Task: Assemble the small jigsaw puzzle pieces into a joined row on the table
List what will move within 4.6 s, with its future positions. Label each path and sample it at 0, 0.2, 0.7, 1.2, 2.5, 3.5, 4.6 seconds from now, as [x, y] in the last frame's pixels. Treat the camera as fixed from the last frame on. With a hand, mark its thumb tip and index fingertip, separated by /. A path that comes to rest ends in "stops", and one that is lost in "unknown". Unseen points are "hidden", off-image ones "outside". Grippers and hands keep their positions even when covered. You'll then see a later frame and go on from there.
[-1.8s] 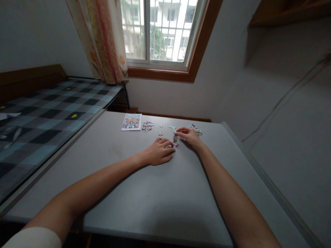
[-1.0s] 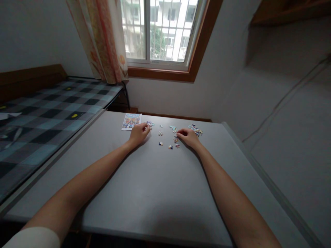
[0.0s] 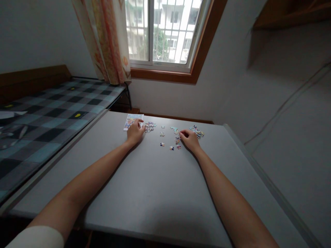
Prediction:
dark multicolored jigsaw piece: hidden hidden [150, 128] [149, 128] [160, 131] [171, 129] [177, 134]
left hand: [144, 127]/[144, 123] [149, 131]/[148, 126] [151, 130]/[150, 128] [150, 130]/[149, 129] [159, 132]/[158, 131] [163, 137]/[161, 137] [162, 138]/[161, 139]
right hand: [180, 134]/[179, 135] [180, 133]/[179, 135] [180, 134]/[178, 136] [180, 134]/[178, 136] [180, 133]/[179, 134] [174, 131]/[173, 130] [179, 134]/[177, 134]

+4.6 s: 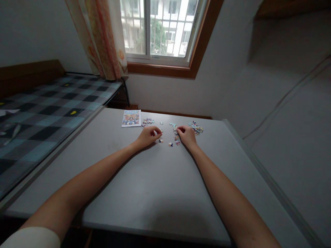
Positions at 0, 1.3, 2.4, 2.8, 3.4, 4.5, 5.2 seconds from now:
left hand: [161, 135]/[160, 135] [163, 141]/[162, 142] stops

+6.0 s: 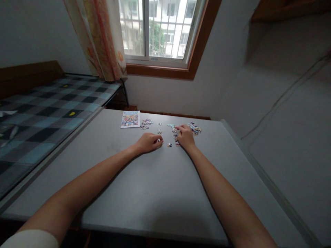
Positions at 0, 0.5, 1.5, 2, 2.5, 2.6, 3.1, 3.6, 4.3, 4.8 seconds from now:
right hand: [181, 132]/[174, 128] [180, 133]/[173, 128] [175, 141]/[176, 136] [176, 141]/[176, 136] [176, 141]/[177, 136] [176, 141]/[176, 135] [175, 139]/[176, 134] [175, 137]/[173, 133] [181, 131]/[176, 130] [181, 133]/[174, 133]

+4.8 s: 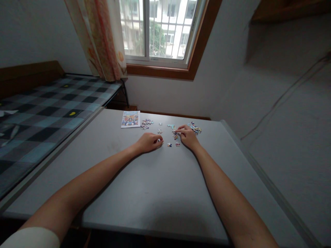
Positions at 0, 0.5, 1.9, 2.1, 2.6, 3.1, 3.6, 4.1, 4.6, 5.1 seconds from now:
right hand: [181, 133]/[174, 133] [179, 133]/[174, 132] [176, 134]/[174, 133] [176, 133]/[173, 133] [176, 133]/[174, 132] [178, 147]/[183, 145] [177, 146]/[180, 144] [178, 146]/[178, 144] [177, 146]/[183, 145] [176, 144]/[184, 144]

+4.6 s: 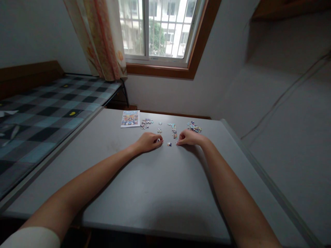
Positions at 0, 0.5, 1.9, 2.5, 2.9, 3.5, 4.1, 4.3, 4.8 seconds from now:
left hand: [162, 142]/[161, 143] [162, 142]/[161, 143] [161, 140]/[161, 140] [139, 121]/[140, 118] [144, 128]/[142, 122] [150, 131]/[150, 124] [149, 131]/[145, 137] [149, 131]/[145, 136] [150, 132]/[151, 124]
right hand: [177, 146]/[183, 145] [175, 143]/[184, 144] [175, 137]/[178, 138] [177, 131]/[179, 137] stops

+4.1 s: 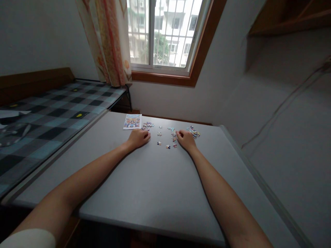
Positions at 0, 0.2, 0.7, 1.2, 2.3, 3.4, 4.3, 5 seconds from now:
pale patterned jigsaw piece: hidden hidden hidden hidden [151, 124] [167, 135] [176, 137] [174, 141]
left hand: [150, 134]/[146, 139] [149, 134]/[146, 139] [150, 135]/[151, 128] [151, 125]/[147, 120] [152, 125]/[149, 123] [168, 137]/[166, 134] [169, 141]/[171, 137] [170, 146]/[173, 141]
right hand: [177, 132]/[178, 138] [177, 132]/[178, 138] [176, 134]/[178, 140] [177, 134]/[179, 141] [176, 135]/[179, 141] [167, 135]/[170, 139] [177, 138]/[176, 138] [176, 141]/[174, 141]

